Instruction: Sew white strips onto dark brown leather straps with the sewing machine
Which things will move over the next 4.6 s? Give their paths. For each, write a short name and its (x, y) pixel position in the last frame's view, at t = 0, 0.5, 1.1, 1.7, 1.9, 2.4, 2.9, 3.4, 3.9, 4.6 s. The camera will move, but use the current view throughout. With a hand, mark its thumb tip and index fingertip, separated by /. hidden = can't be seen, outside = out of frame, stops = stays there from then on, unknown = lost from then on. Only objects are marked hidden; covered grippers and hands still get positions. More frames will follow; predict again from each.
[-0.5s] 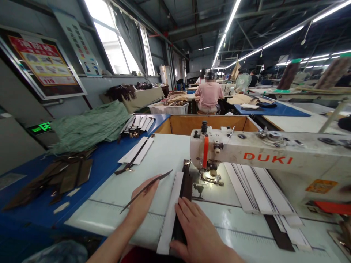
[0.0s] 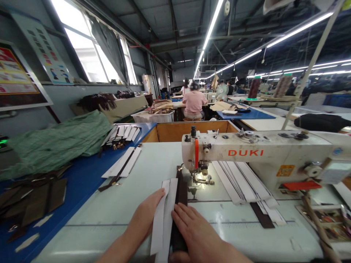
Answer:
white strip with dark brown backing: (160, 218) (181, 217) (182, 214) (186, 214) (186, 212) (187, 210) (186, 211) (187, 211) (188, 212) (188, 218)
left hand: (158, 206)/(166, 194) (177, 202)/(186, 197) (177, 204)/(185, 195) (181, 202)/(191, 195) (181, 202)/(192, 195) (182, 203)/(191, 196) (180, 204)/(191, 196) (181, 204)/(191, 196) (182, 205)/(192, 196) (182, 200)/(193, 195)
right hand: outside/(171, 213) (176, 258)/(173, 217) (177, 235)/(180, 217) (186, 235)/(178, 217) (186, 234)/(178, 217) (184, 231)/(183, 213) (188, 234)/(180, 217) (187, 236)/(186, 213) (188, 236)/(182, 216) (198, 218)/(194, 213)

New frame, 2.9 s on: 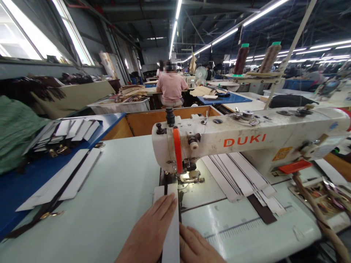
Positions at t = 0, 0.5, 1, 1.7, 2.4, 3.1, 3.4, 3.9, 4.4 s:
white strip with dark brown backing: (172, 225) (174, 225) (174, 225) (176, 235) (175, 225) (178, 218) (178, 218) (180, 224) (179, 222)
brown zipper strap with white strip: (165, 223) (165, 224) (165, 224) (167, 235) (168, 225) (170, 218) (171, 218) (172, 225) (170, 220)
left hand: (163, 219)/(177, 203) (164, 220)/(177, 203) (165, 220)/(178, 203) (166, 213)/(180, 200) (170, 209)/(180, 195) (173, 200)/(182, 187) (173, 200)/(182, 188) (176, 199)/(183, 186) outside
right hand: (178, 253)/(165, 235) (175, 258)/(171, 231) (177, 257)/(167, 234) (188, 230)/(182, 226) (180, 226)/(184, 226) (180, 217)/(185, 218) (180, 214)/(185, 217) (183, 215)/(181, 212) outside

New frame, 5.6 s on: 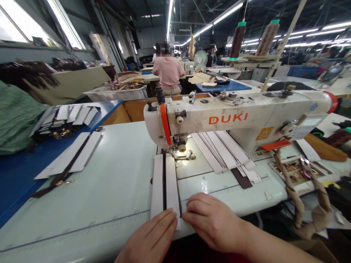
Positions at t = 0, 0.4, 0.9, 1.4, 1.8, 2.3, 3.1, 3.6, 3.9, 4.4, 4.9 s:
white strip with dark brown backing: (172, 186) (172, 186) (171, 187) (172, 187) (172, 186) (172, 186) (171, 185) (171, 178) (170, 166) (168, 156) (166, 155)
brown zipper strap with white strip: (164, 186) (164, 186) (164, 187) (164, 187) (164, 186) (164, 185) (164, 185) (164, 178) (163, 165) (162, 155) (157, 151)
right hand: (194, 224)/(183, 220) (193, 225)/(182, 222) (195, 225)/(183, 223) (191, 225)/(181, 223) (186, 225)/(183, 226) (196, 218)/(184, 217) (185, 227)/(179, 222) (184, 214)/(181, 212) (181, 193)/(178, 193) (179, 172)/(175, 170) (182, 172)/(176, 171)

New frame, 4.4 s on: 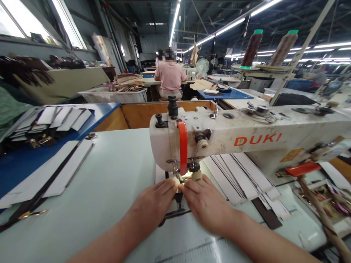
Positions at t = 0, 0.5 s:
brown zipper strap with white strip: (165, 174) (160, 168)
left hand: (173, 194)/(179, 190) (165, 189)/(175, 186)

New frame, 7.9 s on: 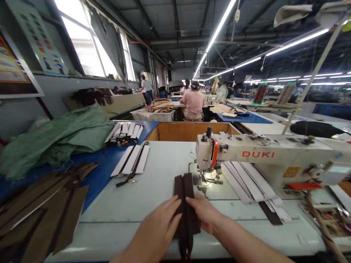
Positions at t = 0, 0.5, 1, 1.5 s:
dark brown leather zipper strap: (186, 207) (186, 205) (180, 204) (180, 202)
left hand: (178, 215)/(183, 201) (186, 198)/(193, 188) (182, 198)/(188, 185) (183, 198)/(187, 187)
right hand: (183, 200)/(182, 200) (216, 224)/(211, 222) (243, 190)/(238, 183) (248, 178)/(245, 177)

